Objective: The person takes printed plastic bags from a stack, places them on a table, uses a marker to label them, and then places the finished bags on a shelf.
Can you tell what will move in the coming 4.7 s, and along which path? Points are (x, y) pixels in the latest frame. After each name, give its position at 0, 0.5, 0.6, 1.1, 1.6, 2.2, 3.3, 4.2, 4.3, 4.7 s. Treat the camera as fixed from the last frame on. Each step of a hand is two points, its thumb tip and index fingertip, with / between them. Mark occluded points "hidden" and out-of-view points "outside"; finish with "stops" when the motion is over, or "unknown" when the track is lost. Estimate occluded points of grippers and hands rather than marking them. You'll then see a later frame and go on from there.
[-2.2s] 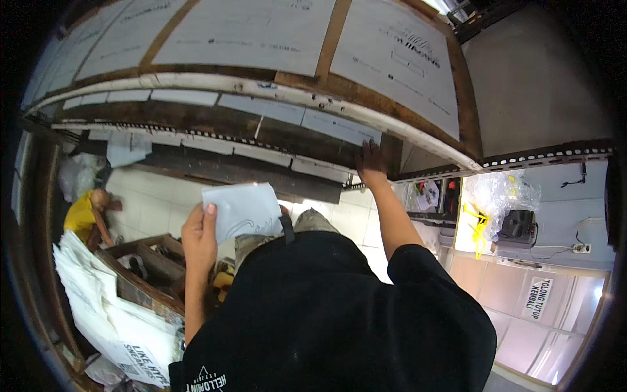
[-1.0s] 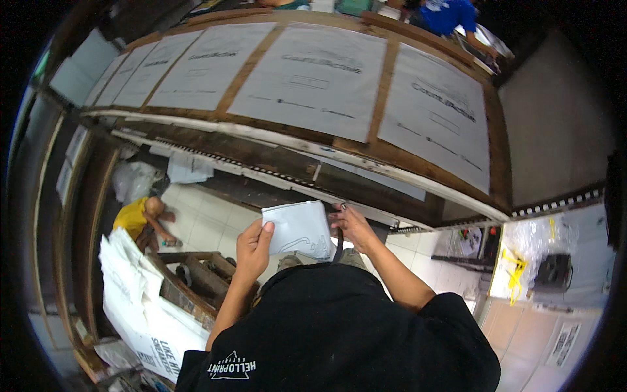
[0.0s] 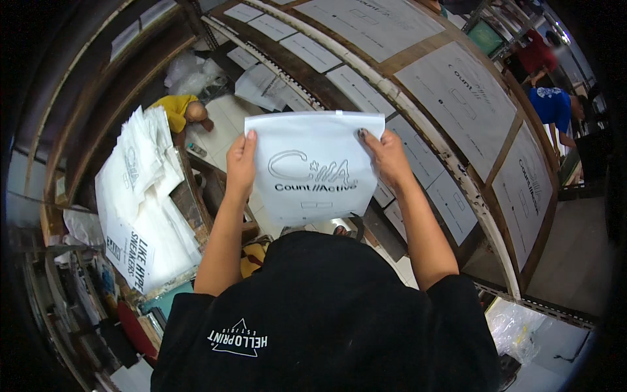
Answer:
white printed zip bag: (313, 167) (287, 132) (286, 129) (281, 124) (279, 170) (283, 187) (251, 155) (263, 98) (264, 96) (287, 98)
left hand: (251, 132)/(263, 133) (221, 108)/(235, 106) (219, 108)/(233, 105) (217, 102)/(231, 102) (235, 165)/(244, 167) (249, 172)/(256, 175) (234, 153)/(239, 160) (238, 105)/(242, 111) (240, 103)/(244, 110) (252, 92)/(252, 100)
right hand: (360, 133)/(354, 133) (331, 94)/(325, 96) (328, 93)/(322, 94) (322, 92)/(318, 94) (311, 164)/(309, 164) (322, 193)/(323, 193) (268, 148)/(270, 150) (283, 81)/(286, 82) (284, 79)/(288, 80) (304, 86)/(312, 82)

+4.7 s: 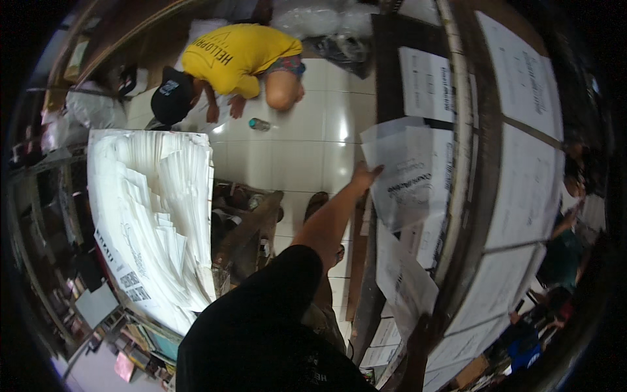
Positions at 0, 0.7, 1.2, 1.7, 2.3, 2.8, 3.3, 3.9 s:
white printed zip bag: (404, 279) (415, 300) (409, 291) (414, 303) (411, 309) (406, 305) (407, 295) (375, 239)
translucent printed plastic bag: (404, 172) (393, 165) (319, 168) (262, 161) (240, 177) (236, 177) (250, 159) (248, 168)
left hand: (383, 166)/(372, 166) (369, 162)/(362, 159) (288, 172)/(288, 169) (265, 174)/(264, 174) (221, 180)/(224, 181) (218, 181)/(223, 181) (261, 172)/(266, 172) (368, 216)/(390, 192)
right hand: (425, 316)/(435, 308) (427, 325)/(439, 322) (432, 326)/(444, 323) (434, 345)/(446, 341) (435, 349)/(452, 345) (428, 351)/(436, 340) (422, 334)/(435, 326) (397, 259)/(402, 261)

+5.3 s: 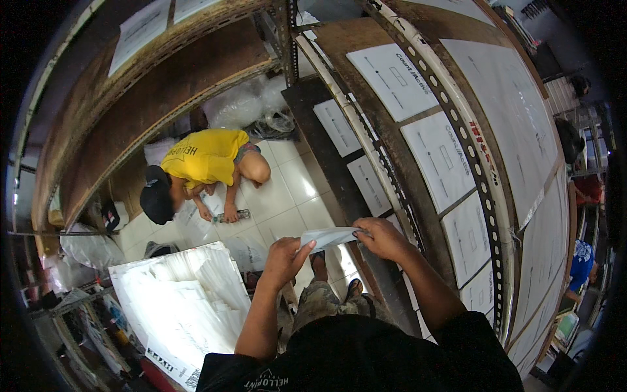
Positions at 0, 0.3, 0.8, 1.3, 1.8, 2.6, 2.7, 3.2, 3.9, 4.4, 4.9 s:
white printed zip bag: (328, 237) (329, 242) (340, 266) (366, 290) (357, 289) (358, 300) (363, 305) (394, 281) (389, 238) (387, 226) (372, 216)
stack of printed plastic bags: (392, 80) (392, 80) (392, 80) (392, 80) (392, 80) (392, 80) (392, 80) (392, 80) (392, 80) (384, 83) (335, 41)
left hand: (312, 245)/(304, 250) (310, 246)/(303, 249) (323, 264)/(322, 254) (332, 289)/(327, 278) (306, 290)/(302, 270) (302, 279)/(302, 263) (305, 278)/(306, 263) (344, 147)/(339, 142) (366, 72)/(355, 62) (366, 69)/(363, 65) (295, 58)/(294, 58)
right hand: (357, 234)/(357, 229) (358, 241)/(357, 235) (376, 278)/(374, 269) (410, 270)/(408, 259) (404, 250)/(401, 233) (411, 297)/(406, 287) (420, 307)/(415, 297) (438, 286)/(438, 275) (433, 266)/(431, 252) (432, 258)/(430, 244) (433, 265)/(428, 239)

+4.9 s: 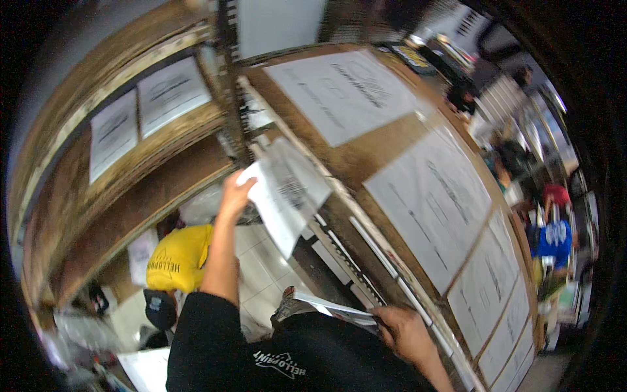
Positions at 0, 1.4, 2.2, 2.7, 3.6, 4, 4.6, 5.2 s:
white printed zip bag: (333, 308) (389, 384) (324, 301) (342, 193) (346, 173) (333, 176) hidden hidden
stack of printed plastic bags: (287, 194) (555, 283) (453, 251) hidden hidden (416, 172) (513, 291) (539, 318)
left hand: (256, 179)/(255, 177) (552, 129)/(555, 134) (417, 151)/(417, 137) (440, 148)/(421, 145) (467, 176)/(457, 147) (432, 173)/(410, 147) (421, 169)/(412, 147) (481, 191)/(481, 184)
right hand: (382, 329)/(375, 315) (413, 383)/(413, 376) (339, 265)/(335, 259) (379, 172)/(381, 168) (365, 170)/(377, 159) (333, 206)/(347, 189) (410, 379)/(407, 356) (466, 280)/(502, 255)

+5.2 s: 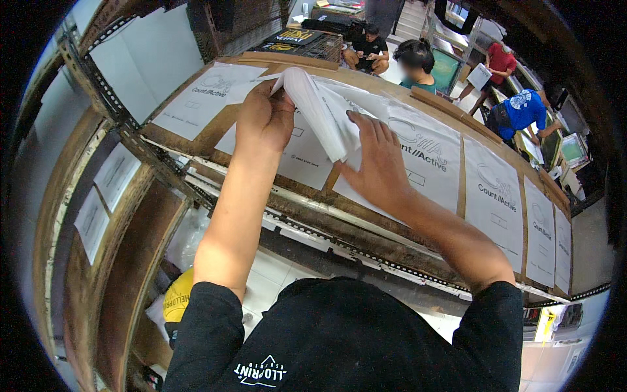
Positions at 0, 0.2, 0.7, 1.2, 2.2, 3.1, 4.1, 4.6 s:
stack of printed plastic bags: (318, 110) (310, 101) (312, 147) (315, 149) stops
translucent printed plastic bag: hidden hidden hidden hidden hidden (334, 141) (476, 200) (469, 189)
left hand: (278, 88)/(286, 83) (266, 105)/(269, 98) (265, 169)/(258, 159) (316, 202)/(313, 189) (329, 195)/(322, 186) (325, 166)/(320, 166) (336, 211)/(342, 180) (334, 207)/(329, 161)
right hand: (340, 164)/(353, 116) (380, 129)/(372, 110) (382, 183)/(361, 172) (364, 194)/(360, 179) (362, 173)/(363, 165) (382, 154)/(383, 154) (511, 196)/(505, 172) (389, 199)/(387, 181)

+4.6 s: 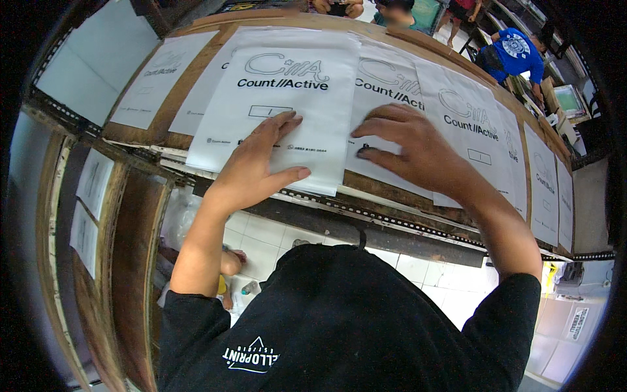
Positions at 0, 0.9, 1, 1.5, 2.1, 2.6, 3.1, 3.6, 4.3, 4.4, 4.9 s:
left hand: (303, 172)/(292, 119) (276, 116)/(272, 115) (276, 122)/(272, 119) (283, 139)/(276, 125) (271, 121)/(265, 125) (275, 133)/(270, 119) (275, 126)/(266, 121) (277, 127)/(266, 118) (272, 121)/(268, 121) (272, 121)/(267, 123) (281, 132)/(273, 126)
right hand: (368, 155)/(363, 133) (332, 126)/(338, 112) (333, 156)/(339, 140) (319, 140)/(322, 130) (328, 159)/(330, 139) (315, 100)/(323, 98) (324, 144)/(331, 133) (326, 148)/(332, 129) (322, 144)/(328, 127) (322, 149)/(329, 135) (311, 114)/(319, 110)

